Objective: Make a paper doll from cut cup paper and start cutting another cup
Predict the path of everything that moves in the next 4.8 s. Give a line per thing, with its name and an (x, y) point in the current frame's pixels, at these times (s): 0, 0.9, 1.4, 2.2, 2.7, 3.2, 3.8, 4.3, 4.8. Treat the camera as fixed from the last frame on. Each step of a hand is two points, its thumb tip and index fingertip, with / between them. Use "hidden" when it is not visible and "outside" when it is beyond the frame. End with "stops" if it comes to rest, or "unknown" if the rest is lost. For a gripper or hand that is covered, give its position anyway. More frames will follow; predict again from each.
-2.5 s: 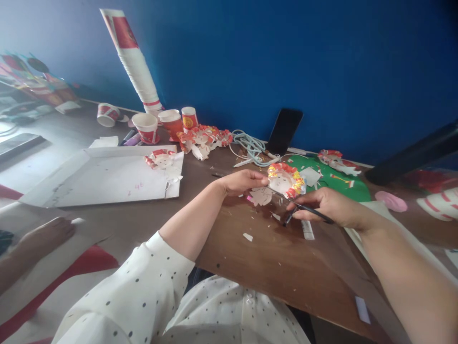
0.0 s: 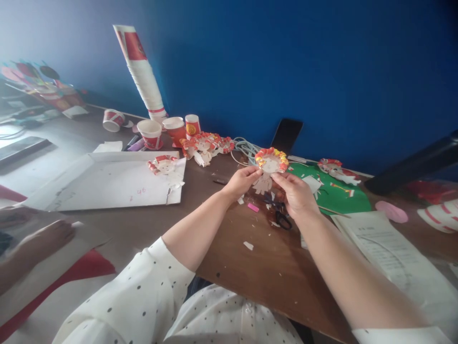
left hand: (264, 170)/(264, 176) (269, 176)/(263, 180) (265, 170)/(261, 175) (271, 180)/(268, 182) (274, 181)/(267, 183) (272, 177)/(264, 182) (271, 178)/(263, 183) (267, 176)/(260, 180) (270, 178)/(264, 182)

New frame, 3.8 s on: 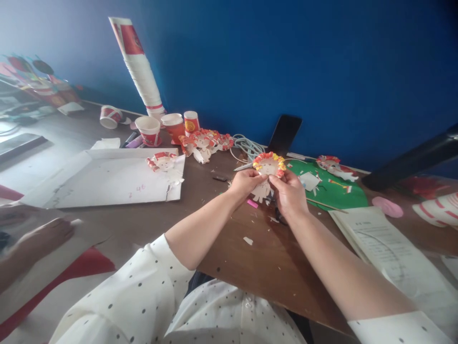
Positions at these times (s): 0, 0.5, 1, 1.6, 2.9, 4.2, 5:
left hand: (270, 174)/(262, 179) (266, 172)/(259, 177) (269, 174)/(263, 178) (273, 178)/(266, 177) (263, 174)/(258, 169) (264, 174)/(263, 170) (263, 175)/(262, 172)
right hand: (270, 175)/(273, 169) (262, 180)/(269, 174) (271, 178)/(270, 166) (272, 178)/(278, 167) (267, 180)/(271, 170) (268, 179)/(273, 168) unknown

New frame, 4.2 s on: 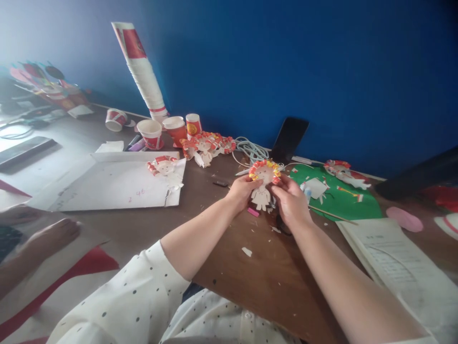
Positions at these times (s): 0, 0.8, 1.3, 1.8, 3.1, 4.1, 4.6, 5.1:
paper doll with red and yellow curls: (265, 175) (265, 175) (263, 175) (265, 178) (266, 178) (212, 126) (210, 132) (208, 137)
left hand: (266, 180)/(265, 177) (265, 181)/(264, 178) (265, 183)/(263, 178) (266, 184)/(265, 179) (268, 183)/(265, 179) (215, 131)/(211, 127) unknown

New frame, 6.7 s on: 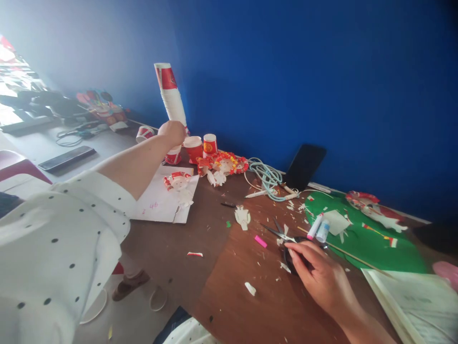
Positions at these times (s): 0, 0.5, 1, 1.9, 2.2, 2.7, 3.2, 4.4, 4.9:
red printed paper cup with white rim: hidden hidden hidden (260, 193) (274, 202) (286, 225) (272, 213) (284, 205) (282, 206)
orange-red paper cup with pink inside: (193, 148) (195, 149) (191, 135) (242, 184) (240, 180) (249, 176) (194, 148) stops
pink paper disc: hidden hidden hidden hidden hidden (274, 220) (263, 211) (383, 204) hidden
left hand: (186, 139)/(185, 139) (191, 146)/(196, 147) (189, 129)/(189, 126) (260, 210)/(257, 212) (263, 219)/(260, 218) (272, 239)/(275, 235) (266, 227)/(267, 226) (286, 208)/(286, 207) (274, 202)/(279, 199)
right hand: (293, 253)/(286, 245) (294, 254)/(287, 245) (293, 253)/(286, 245) (272, 173)/(268, 180) (279, 136)/(274, 148) (256, 183)/(251, 172) (197, 117)/(206, 95) (401, 205)/(401, 200) unknown

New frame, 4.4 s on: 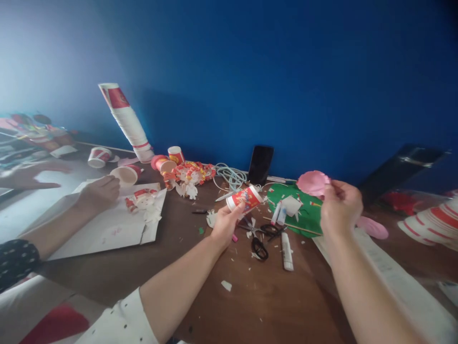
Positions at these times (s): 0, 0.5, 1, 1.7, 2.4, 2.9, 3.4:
black-handled scissors: (260, 238) (260, 238) (260, 238) (255, 238) (240, 216) (245, 201) (240, 206)
red printed paper cup with white rim: (245, 200) (244, 201) (244, 202) (232, 187) (231, 189) (230, 180) (199, 167)
left hand: (245, 202)/(248, 202) (236, 199)/(241, 196) (236, 200)/(237, 205) (228, 193)/(233, 198) (226, 194)/(233, 204) (232, 198)/(238, 206) (202, 183)/(212, 191)

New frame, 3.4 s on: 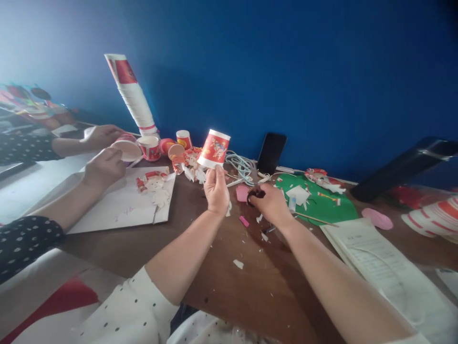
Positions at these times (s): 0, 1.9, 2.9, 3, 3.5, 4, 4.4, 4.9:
black-handled scissors: (253, 191) (344, 221) (266, 179) (261, 188) (234, 194) (242, 191) (249, 188) (245, 190)
red printed paper cup with white rim: (215, 149) (238, 161) (234, 164) (233, 164) (234, 167) (230, 162) (229, 160) (238, 164)
left hand: (218, 165)/(226, 175) (239, 173)/(239, 175) (232, 177)/(233, 176) (236, 177)/(237, 177) (236, 178)/(238, 187) (229, 173)/(228, 176) (226, 173)/(226, 174) (233, 175)/(233, 178)
right hand: (252, 197)/(251, 196) (337, 247)/(338, 245) (260, 192)/(259, 182) (255, 197)/(256, 189) (240, 212)/(233, 195) unknown

